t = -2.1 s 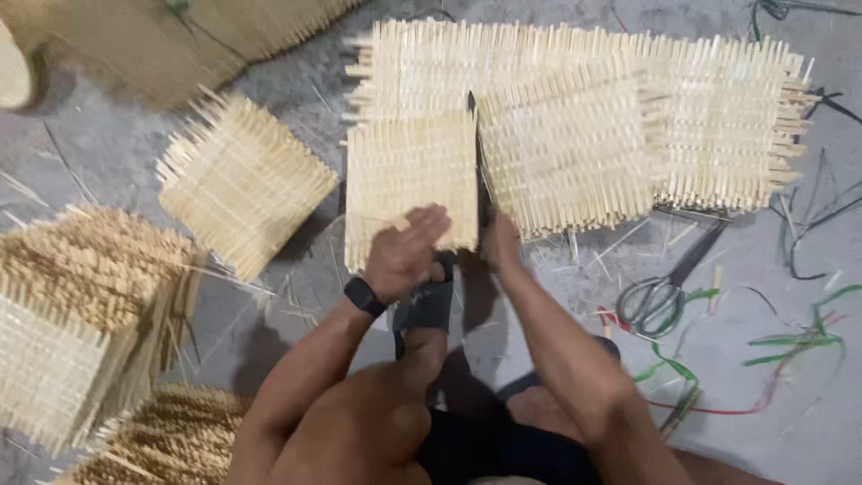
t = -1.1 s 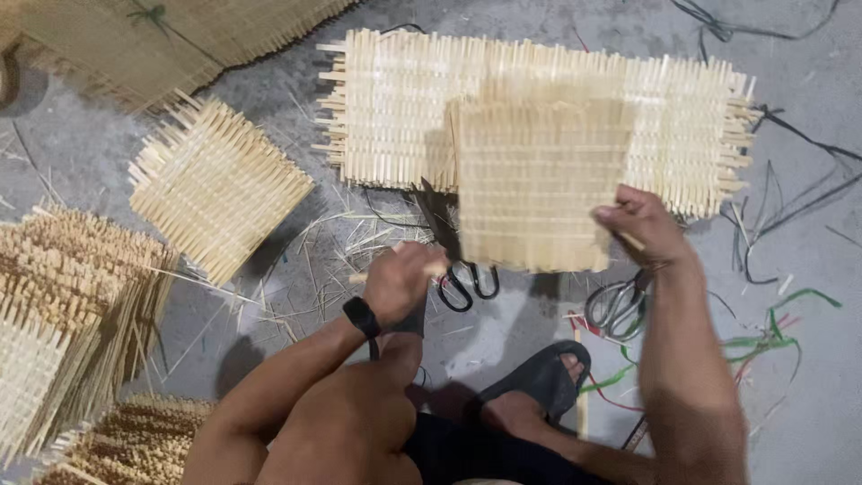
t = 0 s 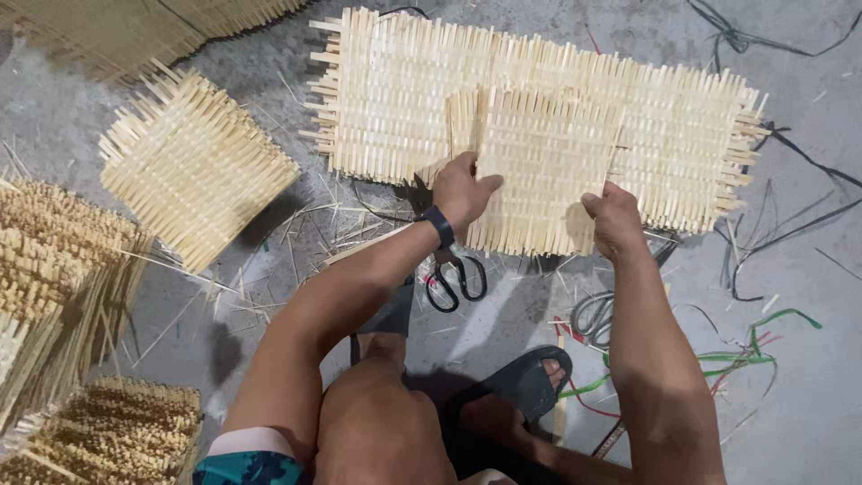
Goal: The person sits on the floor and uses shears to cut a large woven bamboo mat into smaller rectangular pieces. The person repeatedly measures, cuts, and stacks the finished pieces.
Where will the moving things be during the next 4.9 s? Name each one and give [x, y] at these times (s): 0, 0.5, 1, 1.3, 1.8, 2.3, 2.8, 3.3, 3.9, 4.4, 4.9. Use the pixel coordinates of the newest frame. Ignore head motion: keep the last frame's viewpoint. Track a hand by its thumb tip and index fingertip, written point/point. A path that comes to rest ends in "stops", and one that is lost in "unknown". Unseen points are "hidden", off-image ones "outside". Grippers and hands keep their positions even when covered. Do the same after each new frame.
black-handled shears: [448, 256] [448, 256] [448, 256] [448, 256] [448, 256] [448, 251] [462, 257] [485, 300] stops
square woven bamboo piece: [545, 172] [551, 172] [529, 165] [535, 160] [185, 145] [208, 163] stops
thin bamboo measuring strip: [370, 245] [370, 245] [370, 245] [370, 245] [370, 245] [370, 245] [395, 240] [493, 242] [544, 238] [588, 235] [608, 228]
long woven bamboo mat: [539, 119] [539, 119] [539, 119] [539, 119] [539, 119] [539, 119] [539, 119] [539, 119] [558, 117] [575, 107] [578, 129]
left hand: [498, 178]/[483, 163] [497, 196]/[484, 186] [488, 190]/[451, 159] [490, 178]/[479, 162] [235, 200]/[237, 201] [325, 203]/[324, 206] [373, 256]/[375, 243] [429, 217]/[424, 206] [396, 146]/[377, 128] [372, 173]/[372, 171] [386, 160]/[372, 167]
right hand: [584, 197]/[580, 189] [617, 200]/[660, 167] [583, 184]/[641, 170] [623, 174]/[654, 166] [603, 230]/[601, 236] [459, 274]/[468, 262] [462, 287]/[476, 270] [494, 231]/[480, 238] [520, 225]/[504, 237] [645, 207]/[633, 201] [601, 189]/[600, 205]

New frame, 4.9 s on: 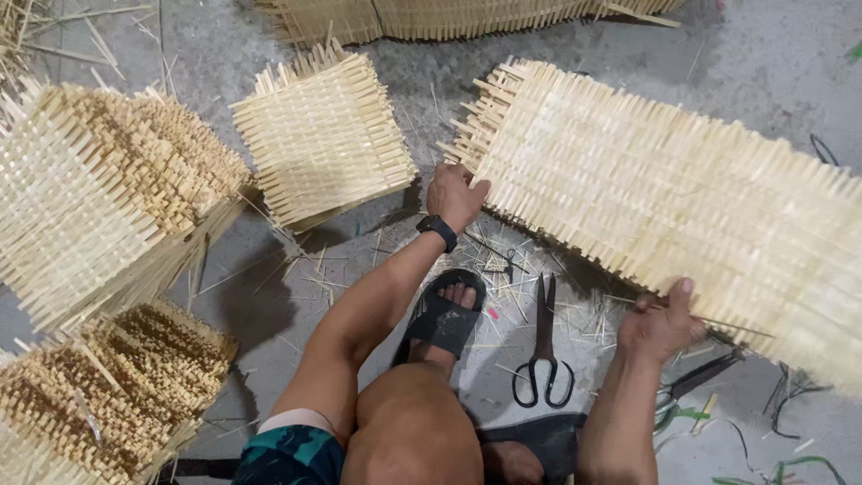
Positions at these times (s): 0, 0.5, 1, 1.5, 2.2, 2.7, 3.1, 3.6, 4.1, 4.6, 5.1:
black-handled shears: [544, 345] [544, 345] [544, 345] [544, 345] [544, 345] [544, 345] [547, 337] [537, 341] [560, 299] [553, 275] [571, 258]
thin bamboo measuring strip: [690, 317] [669, 301] [652, 289] [628, 293] [577, 229] [496, 172] [526, 190] [525, 191] [531, 190] [535, 192] [517, 195]
long woven bamboo mat: [680, 216] [682, 216] [663, 207] [663, 205] [657, 195] [657, 205] [662, 211] [652, 210] [662, 217] [668, 223] [649, 221]
left hand: [485, 183]/[467, 184] [481, 175]/[465, 173] [480, 176]/[462, 167] [483, 175]/[470, 161] [506, 173]/[504, 168] [507, 180]/[508, 175] [506, 177]/[501, 177] [501, 177]/[497, 171] [504, 176]/[493, 169] [507, 183]/[491, 168] [519, 231]/[529, 205]
right hand: [691, 278]/[683, 293] [685, 286]/[680, 303] [647, 266]/[643, 272] [646, 265]/[642, 269] [590, 244]/[582, 227] [533, 187]/[533, 179] [543, 288]/[553, 290] [522, 384]/[537, 372] [547, 304]/[524, 315] [528, 286]/[519, 300] [546, 262]/[531, 285]

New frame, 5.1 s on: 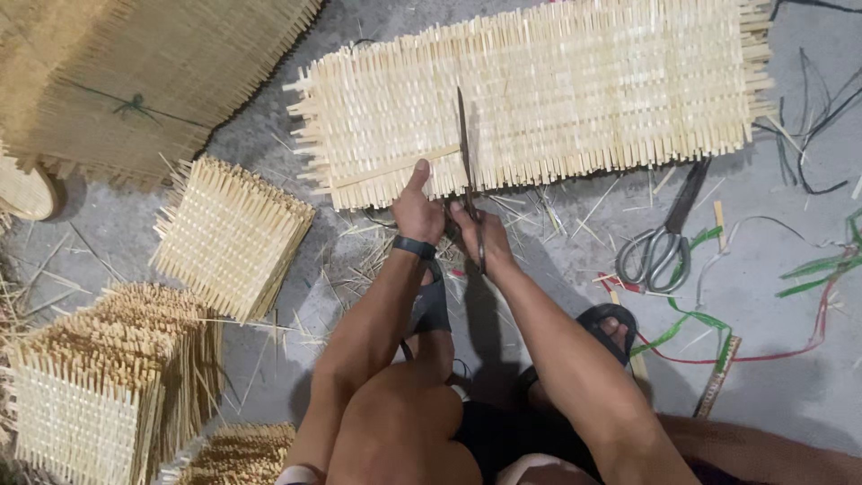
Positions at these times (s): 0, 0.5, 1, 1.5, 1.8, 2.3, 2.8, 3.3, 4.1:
black-handled shears: [470, 189] [474, 173] [477, 174] [475, 148] [474, 152] [476, 139] [477, 234] [476, 254] [476, 254]
thin bamboo measuring strip: [397, 167] [401, 177] [400, 178] [396, 184] [396, 186] [394, 187] [334, 188] [352, 212] [484, 191]
long woven bamboo mat: [536, 97] [544, 102] [541, 98] [537, 100] [534, 96] [544, 98] [611, 90] stops
square woven bamboo piece: hidden hidden hidden hidden hidden [392, 144] [309, 107] [402, 152] [218, 225]
left hand: [433, 192]/[423, 165] [426, 175]/[423, 176] [424, 173]/[428, 170] [422, 176]/[430, 172] [419, 175]/[429, 170] [419, 180]/[427, 174] [369, 205]/[372, 174] [387, 240]/[380, 226] [206, 280]/[153, 296]
right hand: [454, 207]/[462, 233] [461, 204]/[465, 218] [470, 207]/[472, 222] [470, 171]/[474, 183] [472, 193]/[469, 189] [478, 170]/[476, 175] [479, 262]/[502, 247] [399, 244]/[401, 222] [502, 222]/[501, 216]

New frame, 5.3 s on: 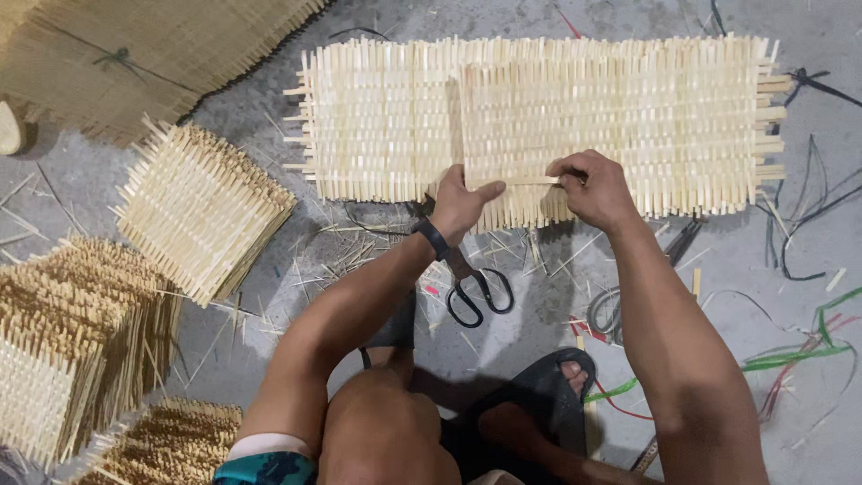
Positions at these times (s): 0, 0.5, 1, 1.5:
thin bamboo measuring strip: [519, 181] [564, 168] [361, 189] [368, 182]
long woven bamboo mat: [613, 139] [616, 117] [431, 151] [438, 143]
left hand: [501, 186]/[477, 169] [510, 164]/[506, 140] [325, 190]/[320, 163] [327, 186]/[327, 161]
right hand: [566, 180]/[554, 173] [496, 280]/[504, 273] [461, 323]/[475, 322] [428, 292]/[439, 306]

